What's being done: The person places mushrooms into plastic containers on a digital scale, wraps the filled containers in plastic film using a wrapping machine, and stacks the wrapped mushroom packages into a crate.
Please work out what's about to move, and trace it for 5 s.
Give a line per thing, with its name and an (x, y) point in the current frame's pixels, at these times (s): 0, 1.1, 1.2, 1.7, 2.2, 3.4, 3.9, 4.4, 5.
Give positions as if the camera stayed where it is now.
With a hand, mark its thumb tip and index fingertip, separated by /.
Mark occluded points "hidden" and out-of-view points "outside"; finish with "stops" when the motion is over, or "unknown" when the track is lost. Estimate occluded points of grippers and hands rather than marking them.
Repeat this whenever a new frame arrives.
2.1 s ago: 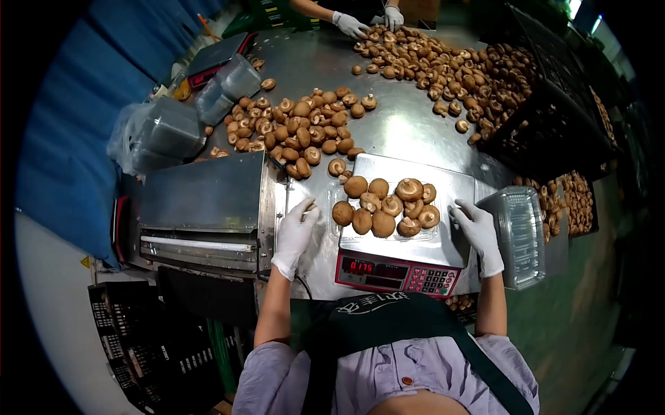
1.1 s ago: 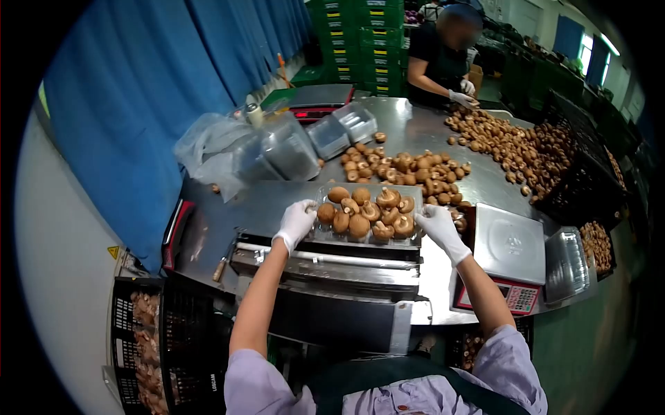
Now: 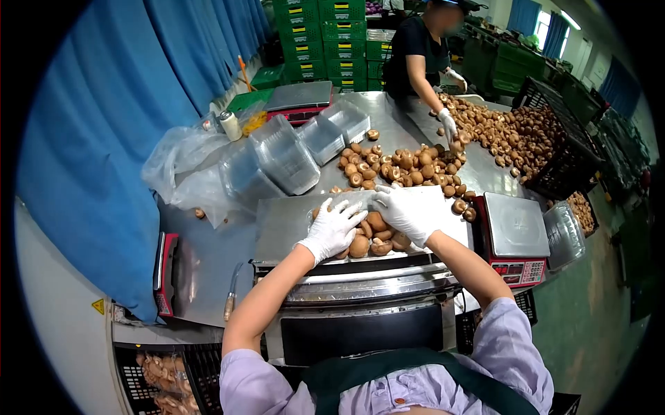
clear plastic mushroom tray: (364, 230) (360, 230) (360, 230) (360, 230) (359, 232) (385, 361) (403, 377) (394, 390) (354, 385)
sheet of clear plastic film: hidden (371, 288) (374, 300) (351, 211) (357, 231) (385, 357) (402, 369) (389, 388) (354, 386)
left hand: (353, 230)/(363, 212) (295, 302)/(289, 296) (277, 316)/(271, 317) (301, 200)/(297, 179) (288, 221)/(296, 225) (305, 357)/(301, 362) (380, 384)/(387, 376) (393, 390)/(405, 380) (333, 382)/(321, 376)
right hand: (375, 200)/(376, 198) (443, 291)/(434, 286) (461, 303)/(459, 300) (400, 196)/(398, 176) (417, 210)/(418, 220) (454, 327)/(458, 330) (441, 337)/(431, 339) (444, 374)/(424, 404) (340, 389)/(336, 391)

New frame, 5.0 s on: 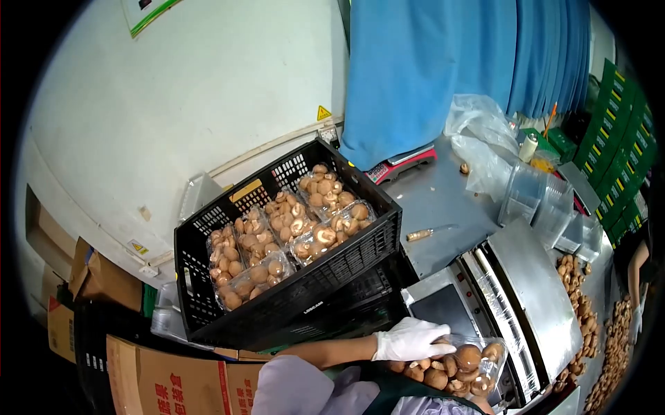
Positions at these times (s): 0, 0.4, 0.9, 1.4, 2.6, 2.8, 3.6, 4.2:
clear plastic mushroom tray: (447, 367) (335, 209) (322, 185) hidden hidden hidden hidden hidden
sheet of clear plastic film: (447, 367) (335, 209) (322, 185) hidden hidden hidden hidden hidden
left hand: (448, 350)/(440, 338) (300, 201)/(320, 207) (319, 189)/(318, 194) (400, 174)/(405, 163) outside outside (546, 407)/(545, 408) (542, 389)/(542, 389)
right hand: (443, 358)/(433, 356) (443, 344)/(440, 342) (444, 344)/(442, 341) (467, 354)/(468, 345) unknown

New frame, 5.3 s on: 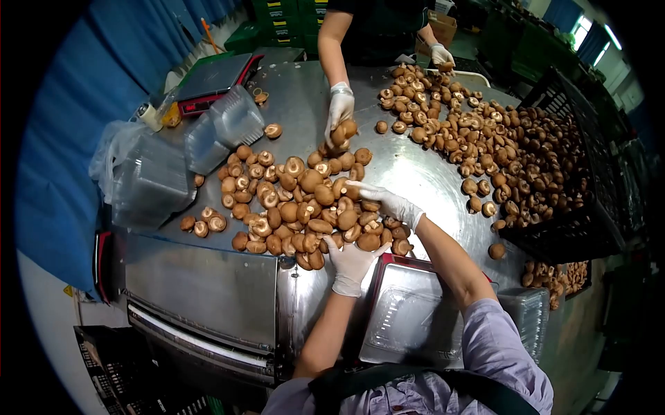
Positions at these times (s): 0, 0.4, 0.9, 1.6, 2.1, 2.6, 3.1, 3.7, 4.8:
handful of brown mushrooms: (362, 225) (353, 234) (392, 294) (423, 329) stops
brown mushroom: hidden hidden hidden (331, 290) (331, 290) (330, 282) (328, 276) (445, 366) hidden
left hand: (322, 232)/(358, 212) (331, 234)/(357, 223) (372, 291)/(403, 279) (378, 354)/(399, 351) (345, 354)/(365, 350) (327, 269)/(319, 237) (326, 277)/(323, 252) (426, 371)/(449, 348) (393, 335)/(385, 306)
right hand: (359, 193)/(346, 185) (347, 226)/(334, 209) (411, 310)/(392, 269) (448, 360)/(456, 331) (468, 347)/(478, 331) (472, 339)/(481, 325) (477, 345)/(486, 331) (458, 356)/(472, 336) (439, 351)/(465, 326)

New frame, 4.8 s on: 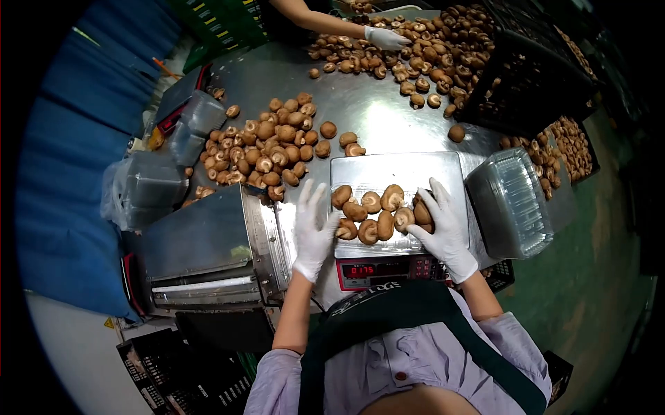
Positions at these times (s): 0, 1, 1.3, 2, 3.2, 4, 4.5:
clear plastic mushroom tray: (384, 218) (392, 213) (360, 212) (180, 245) (161, 262) (170, 258) (185, 326)
handful of brown mushrooms: (383, 215) (391, 211) (360, 206) (184, 239) (161, 261) (165, 261) (177, 330)
sheet of clear plastic film: hidden hidden hidden hidden (140, 233) (183, 249) (194, 318)
left hand: (344, 214)/(327, 188) (334, 222)/(332, 213) (301, 222)/(299, 214) (168, 253)/(170, 247) (120, 241)/(116, 230) (155, 251)/(161, 247) (167, 313)/(174, 321)
right hand: (408, 229)/(421, 192) (444, 217)/(444, 216) (419, 211)/(422, 211) (215, 232)/(223, 234) (160, 208)/(151, 196) (205, 239)/(218, 237) (225, 320)/(232, 318)

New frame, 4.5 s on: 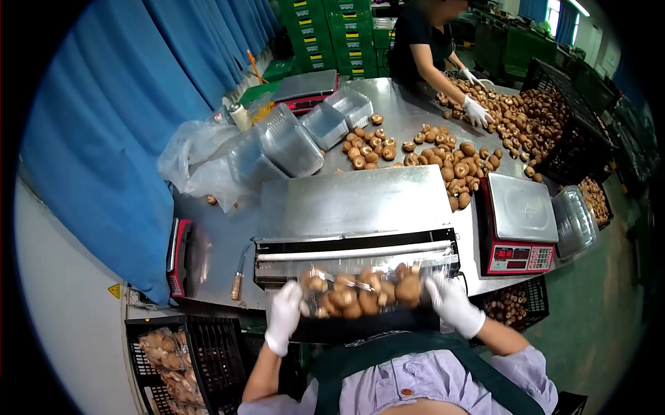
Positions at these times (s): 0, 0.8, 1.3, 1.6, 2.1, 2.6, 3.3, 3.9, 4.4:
clear plastic mushroom tray: (363, 292) (374, 339) (386, 366) (372, 371) (356, 359) (158, 387) (167, 385) hidden hidden
handful of brown mushrooms: (363, 292) (373, 340) (381, 372) (363, 381) (339, 377) (155, 388) hidden hidden hidden
sheet of clear plastic film: (363, 287) (374, 336) (384, 358) (369, 367) (351, 360) (158, 387) hidden hidden hidden
left hand: (300, 284)/(304, 298) (337, 349)/(344, 345) (350, 335)/(365, 335) (337, 333)/(353, 333) (310, 368)/(304, 366) (163, 403)/(169, 393) (162, 394)/(151, 394) (360, 299)/(362, 287) (466, 283)/(467, 275)
right hand: (425, 280)/(426, 281) (424, 325)/(423, 331) (417, 309)/(405, 323) (343, 365)/(332, 379) (324, 328)/(319, 326) (336, 316)/(331, 316) (334, 320)/(329, 318) (541, 237)/(544, 228) (576, 226)/(577, 224)

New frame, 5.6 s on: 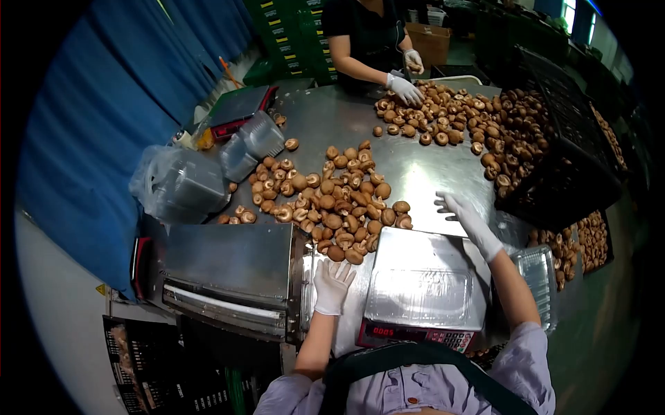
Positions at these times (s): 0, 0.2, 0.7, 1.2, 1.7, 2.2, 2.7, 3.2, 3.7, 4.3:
clear plastic mushroom tray: (424, 295) (424, 295) (424, 295) (424, 295) (424, 295) (424, 295) (424, 295) (424, 295) (417, 292) (401, 295)
handful of brown mushrooms: (351, 230) (351, 230) (351, 216) (346, 216) (361, 211) (428, 287) (423, 293) (425, 292) (420, 291) (403, 293)
brown mushroom: hidden hidden hidden hidden hidden (353, 306) (352, 303) (352, 302) (377, 287) (369, 290)
left hand: (320, 261)/(328, 259) (315, 244)/(332, 236) (315, 214)/(343, 209) (327, 207)/(343, 208) (342, 202)/(361, 201) (423, 288)/(417, 269) (384, 300)/(393, 273) (351, 307)/(350, 291) (370, 289)/(368, 270) (349, 246)/(346, 234)
right hand: (445, 198)/(436, 198) (410, 163)/(405, 174) (347, 194)/(353, 182) (339, 203)/(344, 186) (363, 198)/(370, 180) (440, 287)/(453, 266) (452, 307)/(461, 282) (469, 301)/(479, 281) (448, 301)/(454, 282) (426, 295)/(414, 271)

